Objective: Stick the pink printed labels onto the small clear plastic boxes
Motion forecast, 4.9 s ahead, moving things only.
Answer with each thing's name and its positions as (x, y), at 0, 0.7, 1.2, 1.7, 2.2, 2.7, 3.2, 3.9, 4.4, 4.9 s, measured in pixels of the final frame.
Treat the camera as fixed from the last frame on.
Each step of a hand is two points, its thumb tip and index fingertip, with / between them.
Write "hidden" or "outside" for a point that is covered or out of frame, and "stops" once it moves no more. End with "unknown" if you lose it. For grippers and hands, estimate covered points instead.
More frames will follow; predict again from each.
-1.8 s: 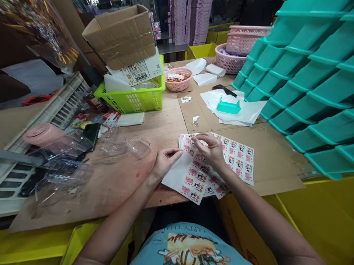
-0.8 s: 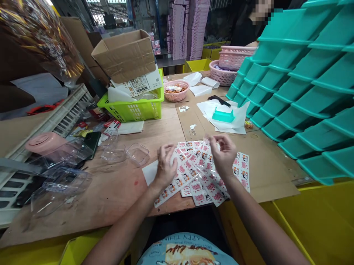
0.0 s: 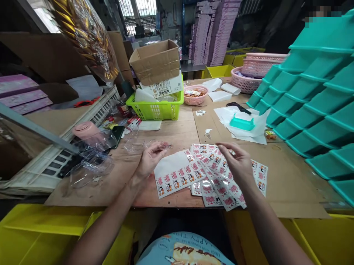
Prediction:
partly used pink label sheet: (177, 173) (177, 173) (177, 173) (177, 173) (177, 173) (177, 173) (177, 173) (177, 173) (179, 172) (192, 177)
small clear plastic box: (155, 147) (152, 146) (187, 167) (190, 167) (191, 166) (191, 167) (190, 166) (209, 171) hidden hidden
pink printed label: (213, 148) (197, 154) (195, 169) (193, 170) (193, 169) (192, 170) (195, 169) (209, 172) hidden hidden
left hand: (167, 151)/(168, 147) (162, 150)/(161, 152) (191, 170)/(192, 161) (195, 175)/(196, 168) (195, 175)/(196, 166) (192, 173)/(195, 168) (189, 168)/(197, 170) (210, 173)/(219, 177) (185, 161)/(180, 149) (193, 157)/(194, 156)
right hand: (220, 146)/(217, 145) (207, 159)/(206, 157) (204, 173)/(202, 173) (203, 172)/(201, 174) (200, 172)/(199, 174) (200, 171)/(199, 176) (199, 172)/(205, 179) (224, 181)/(224, 165) unknown

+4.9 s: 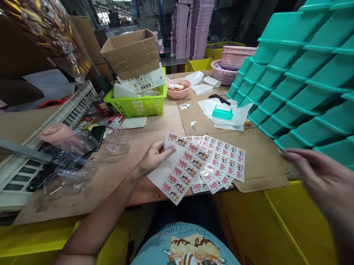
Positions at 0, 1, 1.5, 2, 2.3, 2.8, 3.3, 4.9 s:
partly used pink label sheet: (177, 168) (177, 168) (141, 155) stops
small clear plastic box: (117, 146) (117, 146) (117, 146) (117, 146) (119, 144) (127, 146) (172, 157) (170, 159)
pink printed label: hidden (180, 146) (181, 138) (191, 134) (180, 138) (175, 148) (175, 159) (173, 159)
left hand: (176, 149)/(178, 148) (179, 152)/(182, 152) (184, 152)/(188, 138) (159, 153)/(153, 134) (126, 143)/(123, 144) (130, 143)/(134, 140) (175, 161)/(175, 158) (169, 156)/(174, 157)
right hand: (261, 154)/(258, 143) (182, 147)/(181, 150) (182, 145)/(181, 145) (197, 137)/(197, 135) (186, 148)/(184, 143) (188, 159)/(183, 154) (188, 171)/(183, 163) (182, 165)/(179, 163)

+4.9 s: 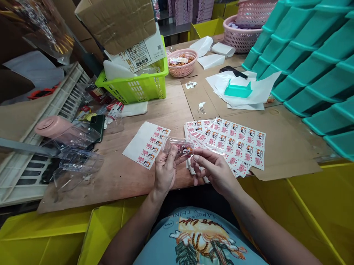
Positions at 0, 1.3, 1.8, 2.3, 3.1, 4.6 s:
partly used pink label sheet: (146, 145) (151, 148) (177, 114) (193, 151) (185, 148) (171, 138)
small clear plastic box: (114, 123) (114, 123) (114, 123) (114, 123) (114, 123) (175, 137)
pink printed label: hidden hidden hidden (190, 125) (196, 117) (190, 102)
left hand: (178, 147)/(184, 147) (158, 133)/(158, 121) (172, 125)/(172, 122) (185, 142)/(184, 140) (172, 141)/(174, 136) (158, 134)/(168, 136)

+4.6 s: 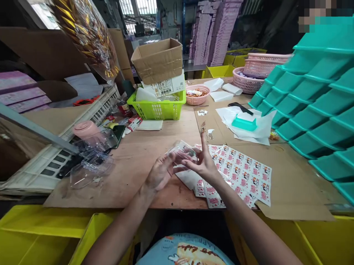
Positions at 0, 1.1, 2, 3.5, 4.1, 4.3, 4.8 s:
partly used pink label sheet: (187, 168) (187, 168) (187, 168) (210, 166) (191, 174) (191, 171) (186, 167)
small clear plastic box: (183, 156) (186, 166) (187, 167) hidden hidden hidden hidden
pink printed label: (203, 129) (190, 164) (191, 166) hidden hidden hidden hidden
left hand: (174, 150)/(182, 153) (191, 168)/(192, 160) (186, 160)/(191, 160) (201, 168)/(201, 154) (189, 160)/(193, 159) (187, 159)/(190, 158) (186, 160)/(187, 159)
right hand: (182, 160)/(202, 133) (219, 177)/(197, 168) (206, 186)/(206, 167) unknown

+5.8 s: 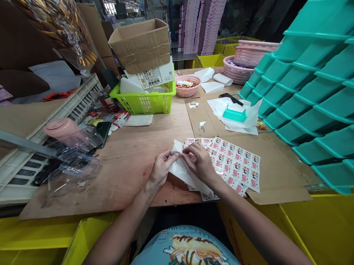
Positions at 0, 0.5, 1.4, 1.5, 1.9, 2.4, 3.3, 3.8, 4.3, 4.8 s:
partly used pink label sheet: (183, 168) (188, 163) (166, 155) stops
small clear plastic box: (63, 182) (63, 182) (63, 182) (63, 182) (63, 182) (63, 182) (116, 170) (152, 162) (174, 167) (175, 166)
small clear plastic box: (81, 164) (81, 164) (81, 164) (81, 164) (81, 164) (105, 156) (131, 155) stops
bunch of clear plastic boxes: (83, 140) (83, 140) (83, 140) (83, 140) (79, 140) (89, 142) (113, 140) stops
pink printed label: (185, 152) (193, 140) (189, 136) (200, 131) (193, 124) (192, 128) (191, 138) (191, 149) (186, 162) (180, 165)
left hand: (181, 155)/(181, 154) (172, 153)/(173, 150) (174, 163)/(173, 143) (163, 159)/(159, 140) (89, 148)/(70, 132) (118, 160)/(101, 144) unknown
right hand: (184, 151)/(184, 154) (201, 136)/(198, 141) (199, 136)/(199, 137) (207, 133)/(207, 132) (195, 152)/(200, 130) (192, 155)/(197, 134) (195, 169)/(197, 144) (208, 175)/(198, 155) (205, 190)/(192, 166) (198, 191)/(188, 169)

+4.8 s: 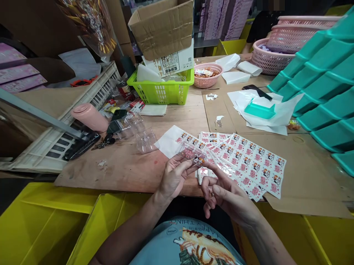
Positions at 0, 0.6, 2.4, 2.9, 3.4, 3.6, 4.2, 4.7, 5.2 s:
partly used pink label sheet: (178, 144) (178, 144) (212, 121) (202, 147) (193, 161) (193, 140) (176, 131) stops
small clear plastic box: (146, 142) (146, 142) (146, 142) (146, 142) (146, 142) (146, 142) (146, 142) (146, 142) (158, 153)
pink printed label: hidden hidden hidden hidden (197, 142) (233, 133) (212, 139) (236, 132) (179, 123)
left hand: (193, 161)/(195, 155) (189, 158)/(194, 153) (203, 133)/(198, 128) (198, 149)/(200, 147) (195, 152)/(198, 154) (182, 140)/(184, 136) (194, 160)/(207, 142) (165, 149)/(157, 128) (159, 162)/(154, 140)
right hand: (213, 187)/(202, 163) (209, 184)/(200, 162) (306, 174)/outside (213, 146)/(211, 140) (205, 144)/(203, 149) (239, 131)/(236, 135) (220, 151)/(214, 136) (239, 147)/(241, 129) (170, 146)/(181, 122)

